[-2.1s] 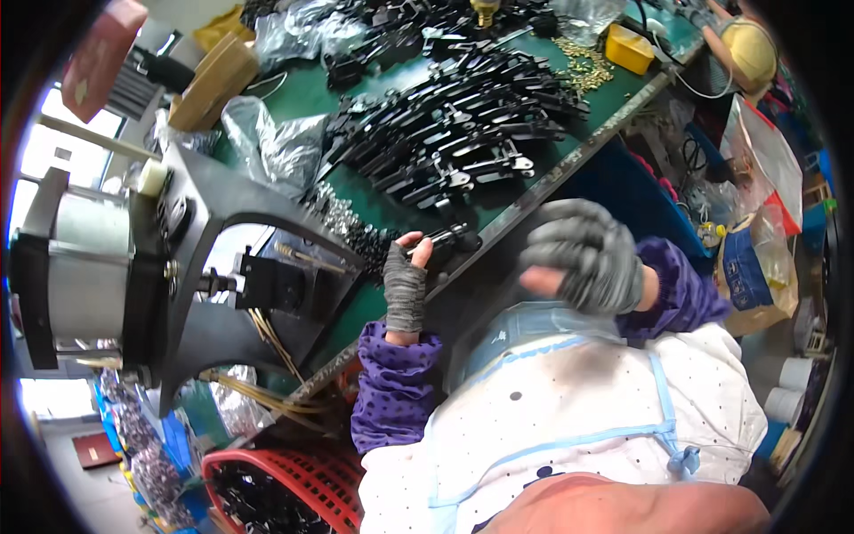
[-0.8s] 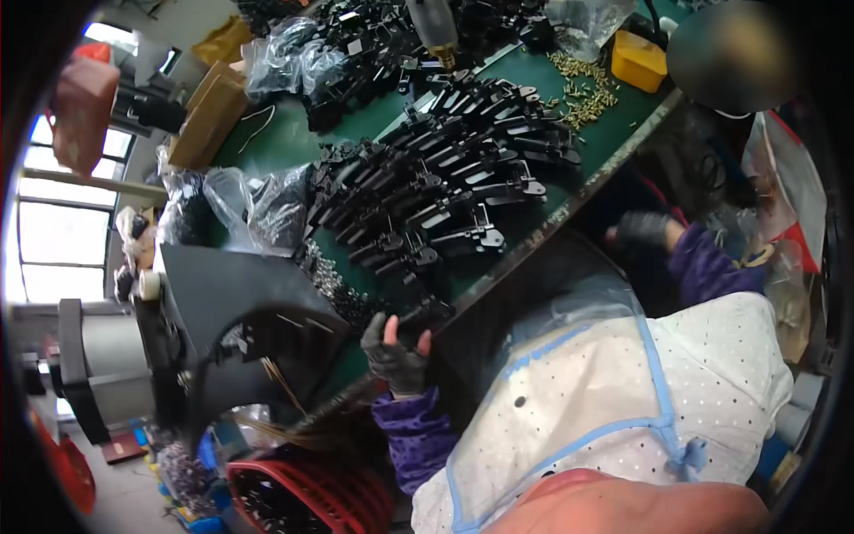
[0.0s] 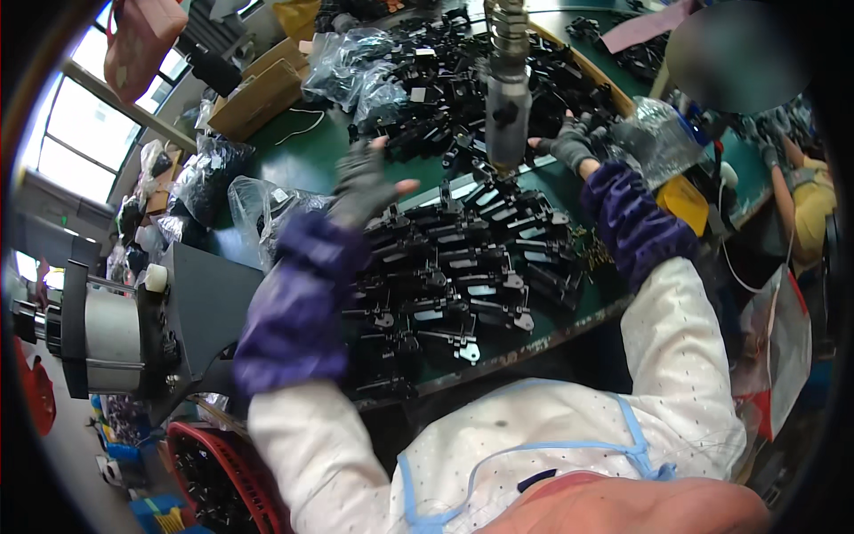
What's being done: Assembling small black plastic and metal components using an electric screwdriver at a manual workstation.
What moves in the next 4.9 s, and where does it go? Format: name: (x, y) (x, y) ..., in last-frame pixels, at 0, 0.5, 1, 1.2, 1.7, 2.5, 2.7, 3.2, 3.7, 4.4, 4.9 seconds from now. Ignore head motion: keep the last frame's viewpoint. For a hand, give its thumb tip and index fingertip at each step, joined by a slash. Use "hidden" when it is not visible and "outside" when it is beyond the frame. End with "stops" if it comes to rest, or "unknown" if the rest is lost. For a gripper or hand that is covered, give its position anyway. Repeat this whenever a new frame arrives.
heap of black assemblies: (464, 91) (501, 88) (485, 50) (446, 100) stops
small black plastic clip: hidden hidden hidden hidden (358, 197) (437, 175) (456, 168) (451, 171) (469, 172) (491, 174) hidden
left hand: (414, 188)/(382, 137) (476, 145)/(449, 112) (478, 125)/(457, 104) (441, 100)/(426, 84) (349, 205)/(350, 191) (433, 160)/(436, 153) (453, 157)/(454, 150) (452, 170)/(448, 162) (499, 180)/(484, 176) (496, 184)/(486, 174) (506, 178)/(496, 171)
right hand: (528, 142)/(573, 113) (523, 131)/(557, 93) (520, 103)/(532, 72) (559, 140)/(552, 115) (603, 228)/(601, 221) (518, 154)/(514, 159) (470, 151)/(470, 149) (461, 167)/(457, 156) (499, 157)/(497, 158) (493, 164)/(486, 159) (498, 173)/(493, 166)

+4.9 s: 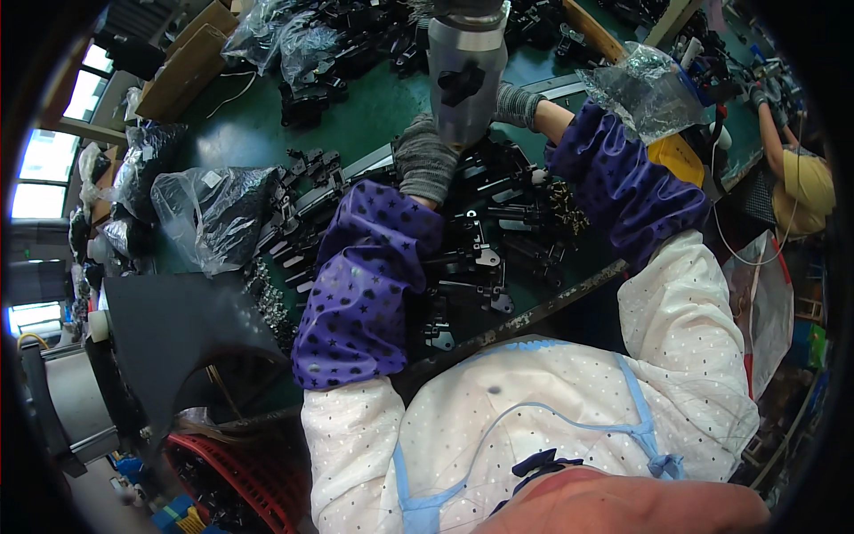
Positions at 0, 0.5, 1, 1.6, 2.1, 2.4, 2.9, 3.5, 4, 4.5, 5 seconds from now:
silver electric screwdriver: (466, 75) (471, 35) (479, 41) (487, 40) (488, 40) (495, 41) (458, 42) (449, 44) (493, 15) (502, 47) (502, 47)
small black plastic clip: hidden hidden hidden hidden hidden hidden hidden hidden hidden (325, 163) (376, 132)
left hand: (471, 127)/(459, 119) (474, 132)/(464, 121) (479, 132)/(466, 124) (476, 132)/(466, 123) (477, 131)/(465, 124) (478, 132)/(467, 124) (477, 132)/(464, 125) (478, 131)/(465, 123) (328, 133)/(327, 125) (324, 164)/(324, 151) (377, 136)/(378, 124)
right hand: (462, 122)/(455, 113) (424, 84)/(439, 17) (462, 40)/(461, 26) (470, 37)/(469, 28) (469, 44)/(469, 28) (474, 41)/(472, 27) (444, 42)/(433, 40) (439, 52)/(430, 43) (468, 20)/outside (541, 119)/(538, 95) (549, 164)/(543, 156)

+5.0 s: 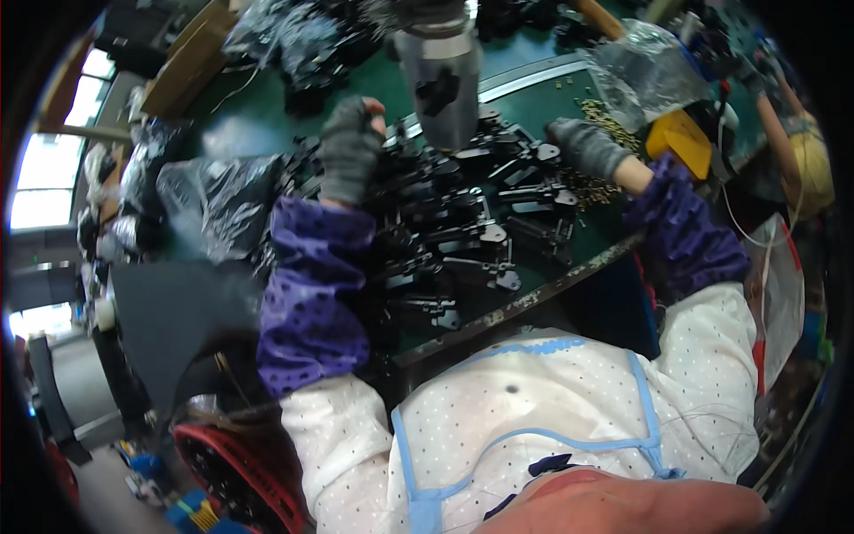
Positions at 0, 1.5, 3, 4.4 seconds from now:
silver electric screwdriver: (442, 77) (442, 77) (494, 45) (474, 53)
small black plastic clip: (378, 113) (481, 126) (488, 131) hidden
left hand: (378, 117)/(379, 106) (482, 141)/(476, 126) (490, 142)/(477, 132) (490, 147)/(480, 133)
right hand: (554, 143)/(548, 134) (500, 120)/(496, 114) (488, 29)/outside (462, 46)/(446, 21)

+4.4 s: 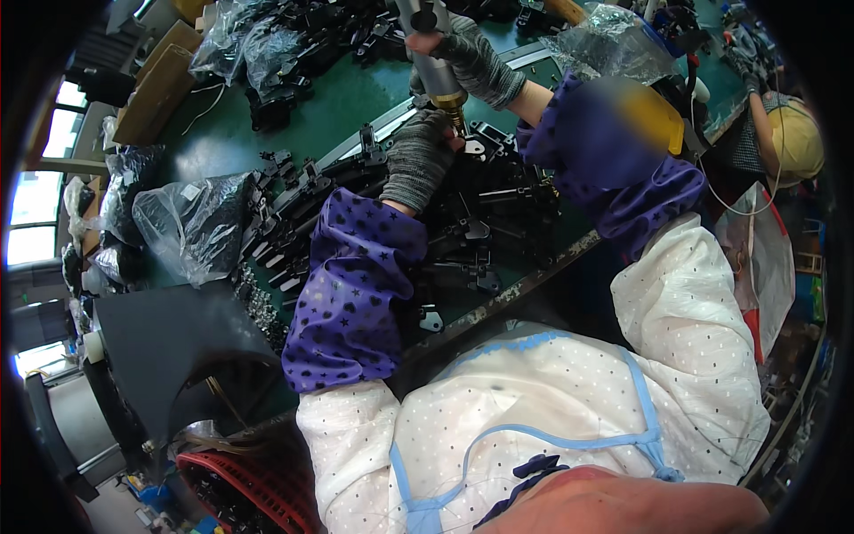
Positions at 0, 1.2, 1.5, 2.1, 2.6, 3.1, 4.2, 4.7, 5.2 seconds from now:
left hand: (457, 144)/(446, 131) (452, 145)/(444, 132) (416, 71)/(389, 47) (443, 121)/(426, 111) (453, 144)/(442, 135) (443, 33)/(423, 26) (456, 149)/(444, 136) (457, 150)/(446, 134) (412, 89)/(380, 71)
right hand: (418, 45)/(401, 21) (421, 53)/(410, 41) (419, 64)/(410, 35) (413, 62)/(406, 34) (411, 57)/(407, 28) (431, 49)/(411, 23) (406, 43)/(405, 23) (400, 60)/(401, 13) (399, 69)/(403, 41)

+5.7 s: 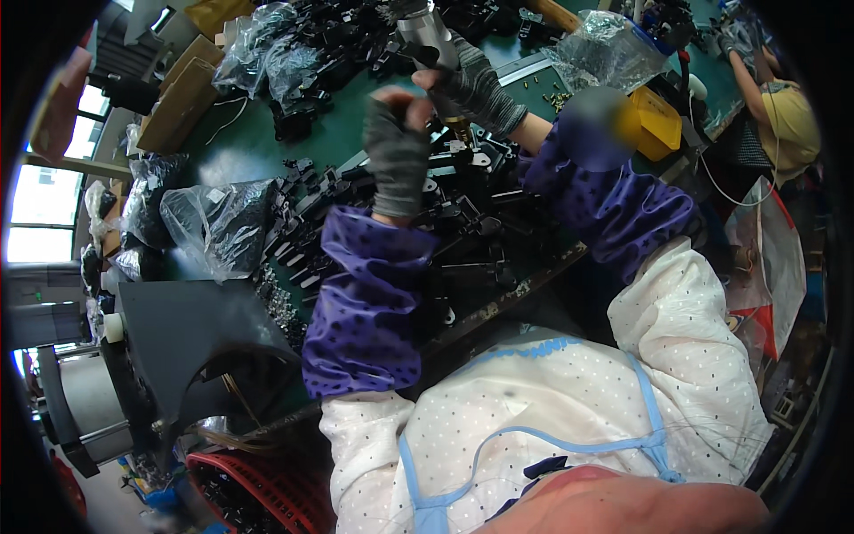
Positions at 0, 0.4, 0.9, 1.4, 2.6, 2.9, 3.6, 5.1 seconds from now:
silver electric screwdriver: (432, 56) (438, 60) (420, 58) (337, 85) (342, 81) (337, 85) (345, 91) (551, 53)
small black plastic clip: hidden hidden (450, 131) hidden hidden hidden hidden (430, 114)
left hand: (438, 107)/(411, 94) (465, 157)/(454, 146) (443, 139)/(433, 126) (379, 169)/(366, 158) (327, 74)/(303, 73) (374, 153)/(362, 143) (393, 167)/(377, 159) (358, 190)/(352, 175)
right hand: (411, 80)/(414, 49) (418, 75)/(420, 48) (385, 41)/(383, 2) (306, 92)/(310, 52) (322, 96)/(325, 77) (308, 101)/(318, 35) (315, 96)/(329, 34) (547, 95)/(557, 90)

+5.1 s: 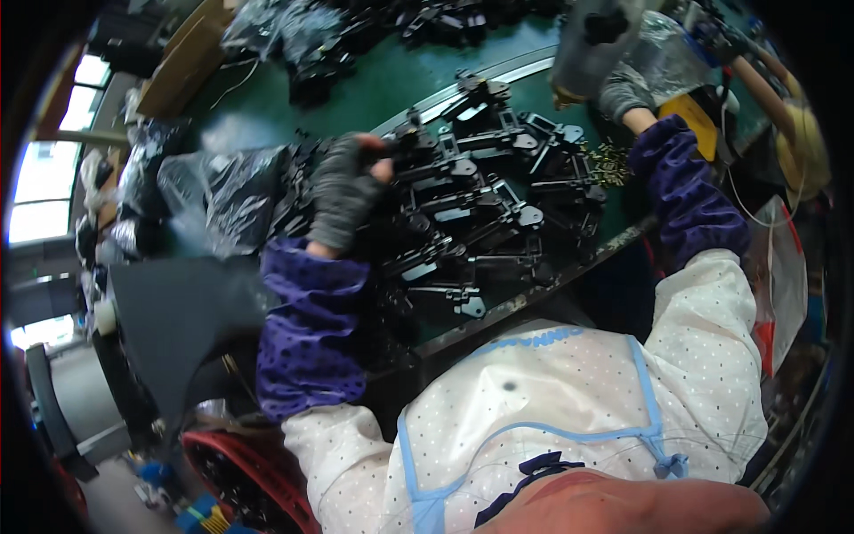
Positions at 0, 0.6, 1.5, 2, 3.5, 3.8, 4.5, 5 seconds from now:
silver electric screwdriver: (594, 43) (594, 43) (594, 43) (457, 59) (420, 66) (428, 58) (509, 23) (509, 23)
small black plastic clip: (378, 156) (438, 159) (444, 159) (454, 157) stops
left hand: (384, 163)/(379, 146) (437, 168)/(435, 153) (449, 172)/(437, 155) (454, 166)/(440, 156) (456, 162)/(443, 151) (452, 163)/(443, 149) (325, 123)/(322, 118) (348, 132)/(355, 117)
right hand: (585, 84)/(596, 80) (463, 145)/(459, 142) (474, 149)/(472, 119) (439, 41)/(425, 16) (409, 64)/(392, 63) (412, 51)/(391, 31) (616, 108)/(616, 86) (609, 114)/(606, 109)

